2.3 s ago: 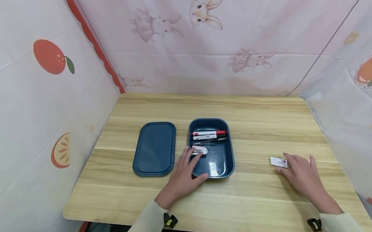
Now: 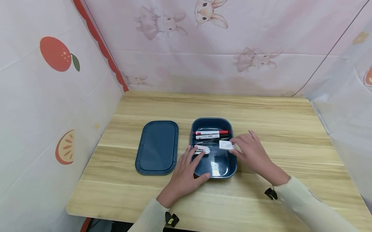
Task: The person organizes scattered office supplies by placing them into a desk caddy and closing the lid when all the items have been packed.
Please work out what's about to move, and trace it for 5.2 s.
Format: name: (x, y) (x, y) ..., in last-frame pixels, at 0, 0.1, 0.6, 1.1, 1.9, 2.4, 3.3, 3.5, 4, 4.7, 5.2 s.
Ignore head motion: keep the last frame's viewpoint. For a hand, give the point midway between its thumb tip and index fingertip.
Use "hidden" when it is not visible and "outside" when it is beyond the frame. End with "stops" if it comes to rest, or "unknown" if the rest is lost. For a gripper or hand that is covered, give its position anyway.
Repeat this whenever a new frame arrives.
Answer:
small white staple box: (227, 145) (224, 145) (218, 148) (218, 150) (216, 151) (219, 150) stops
right hand: (228, 147) (224, 147) (218, 149) (218, 149) (207, 150) (192, 156) (169, 169) (169, 168) (171, 159) (173, 158) (173, 153)

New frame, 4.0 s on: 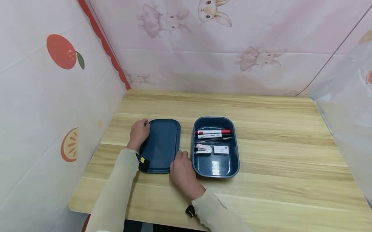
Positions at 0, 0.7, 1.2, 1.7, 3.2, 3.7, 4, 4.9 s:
dark blue plastic lid: (160, 146) (160, 146) (159, 144) (154, 141) (211, 145) (218, 146) (220, 145) (218, 143)
left hand: (146, 122) (144, 124) (142, 124) (137, 122) (188, 119) (199, 117) (220, 116) (240, 123)
right hand: (173, 158) (175, 156) (175, 152) (171, 145) (231, 155) (239, 158) (240, 157) (237, 156)

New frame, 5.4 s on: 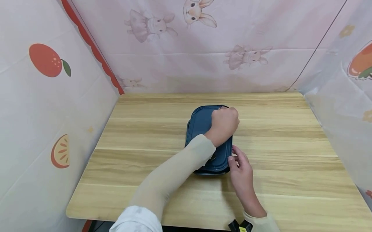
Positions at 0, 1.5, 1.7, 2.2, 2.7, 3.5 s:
dark blue plastic lid: (209, 139) (204, 126) (207, 133) (210, 141) (209, 143) (208, 144)
left hand: (230, 118) (177, 105) (177, 112) (183, 120) (185, 119) (187, 123)
right hand: (228, 150) (240, 142) (238, 147) (234, 155) (231, 158) (229, 157)

